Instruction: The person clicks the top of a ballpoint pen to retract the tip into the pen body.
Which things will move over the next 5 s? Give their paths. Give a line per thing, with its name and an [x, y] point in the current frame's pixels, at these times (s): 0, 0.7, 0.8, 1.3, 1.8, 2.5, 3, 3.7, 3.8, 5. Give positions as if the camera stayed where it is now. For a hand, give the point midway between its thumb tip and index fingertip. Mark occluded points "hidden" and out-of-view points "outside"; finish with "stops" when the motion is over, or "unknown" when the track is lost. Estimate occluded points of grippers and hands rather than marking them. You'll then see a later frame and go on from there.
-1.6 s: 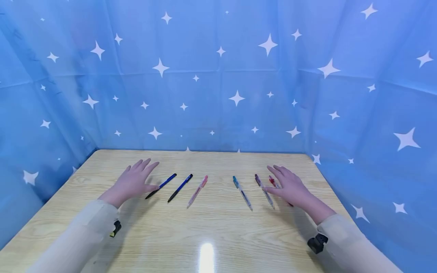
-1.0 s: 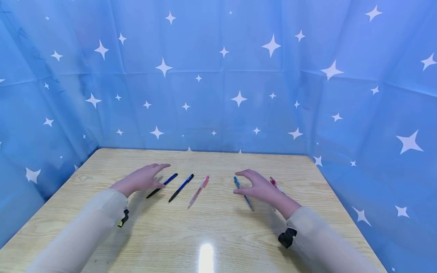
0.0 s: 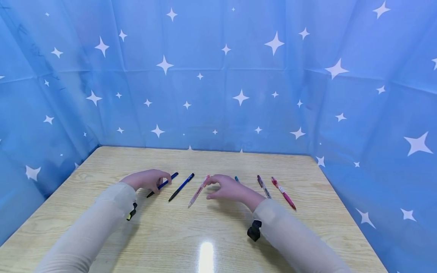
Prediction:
dark blue pen with black grip: [163, 185] [166, 184] [169, 183] [185, 180] [197, 176] [208, 172] [214, 173] [215, 174] [215, 174] [201, 173]
left hand: [171, 190] [172, 188] [175, 187] [189, 184] [200, 184] [213, 178] [219, 181] [220, 183] [220, 183] [205, 180]
right hand: [210, 191] [208, 186] [208, 184] [211, 173] [215, 165] [223, 155] [225, 154] [225, 156] [225, 157] [215, 158]

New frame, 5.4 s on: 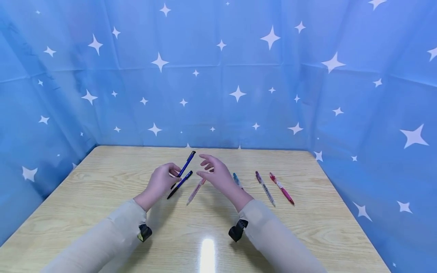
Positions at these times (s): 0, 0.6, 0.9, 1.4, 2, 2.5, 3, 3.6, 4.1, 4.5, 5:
dark blue pen with black grip: [183, 170] [171, 176] [169, 179] stops
dark blue pen with black grip: [180, 185] [180, 185] [180, 185] [180, 185] [180, 185] [180, 185] [180, 186] [194, 173] [205, 164] [213, 158] [215, 156]
left hand: [186, 177] [172, 182] [168, 187] [168, 186] [181, 185] [185, 191] [182, 190] [195, 179] [208, 172] [217, 169] [219, 168]
right hand: [203, 163] [193, 179] [191, 183] [190, 183] [196, 182] [200, 187] [203, 185] [211, 168] [218, 147] [221, 139] [224, 136]

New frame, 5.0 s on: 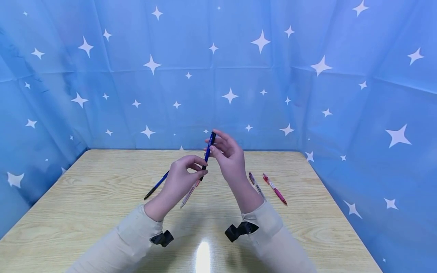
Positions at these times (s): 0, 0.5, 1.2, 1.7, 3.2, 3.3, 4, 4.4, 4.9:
dark blue pen with black grip: [207, 155] [206, 159] [205, 156] [193, 162] [172, 184] [171, 185] [170, 186] [176, 178] [176, 178]
left hand: [213, 169] [213, 172] [211, 171] [198, 175] [177, 194] [176, 194] [181, 188] [194, 195] [196, 199]
right hand: [217, 138] [217, 141] [215, 140] [208, 146] [195, 186] [195, 186] [198, 187] [206, 189] [209, 192]

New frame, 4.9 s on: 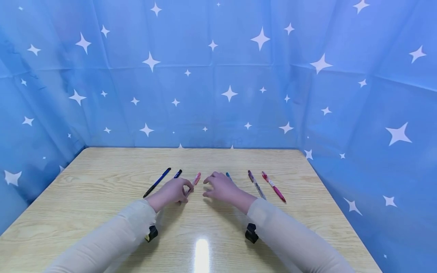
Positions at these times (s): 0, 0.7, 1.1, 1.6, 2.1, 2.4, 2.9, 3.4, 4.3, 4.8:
light pink pen: [191, 187] [194, 182] [199, 174] [208, 165] [213, 160] [213, 159] [213, 159] [212, 162] [191, 165] [184, 175]
left hand: [196, 197] [194, 193] [202, 184] [211, 181] [217, 177] [218, 177] [218, 175] [217, 177] [195, 179] [187, 186]
right hand: [208, 190] [213, 182] [218, 164] [221, 151] [223, 145] [222, 144] [222, 145] [222, 146] [207, 159] [204, 183]

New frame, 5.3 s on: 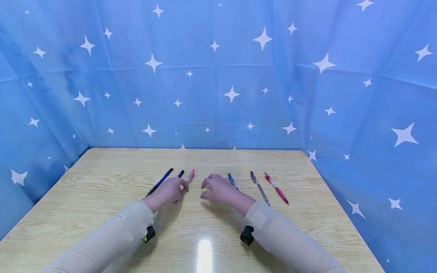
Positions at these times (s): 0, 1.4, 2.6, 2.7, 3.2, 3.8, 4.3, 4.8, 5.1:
light pink pen: [186, 184] hidden [193, 175] [193, 175] [193, 175] hidden hidden hidden hidden
clear pen with teal top: [234, 183] [234, 183] [239, 191] [239, 191] [238, 192] [229, 187] [224, 178] [218, 166] [217, 163]
left hand: [190, 195] [210, 184] [222, 191] [221, 191] [220, 190] [215, 185] [219, 169] [218, 149] [218, 146]
right hand: [206, 194] [235, 185] [241, 197] [241, 197] [242, 197] [236, 189] [231, 182] [226, 171] [223, 168]

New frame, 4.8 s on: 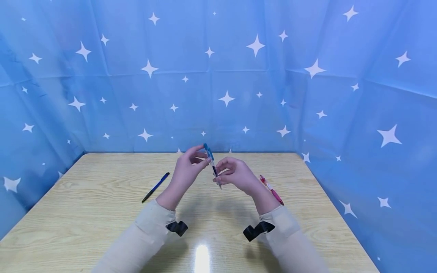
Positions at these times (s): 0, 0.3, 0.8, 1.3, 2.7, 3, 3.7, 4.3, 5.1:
clear pen with teal top: [213, 166] [211, 163] [209, 163] [209, 165] [216, 165] [223, 169] [236, 188] [237, 194] [236, 195]
left hand: [213, 152] [214, 148] [214, 146] [213, 148] [219, 148] [222, 154] [223, 181] [218, 192] [228, 188]
right hand: [221, 173] [219, 170] [216, 173] [215, 175] [223, 176] [230, 178] [241, 193] [240, 201] [250, 192]

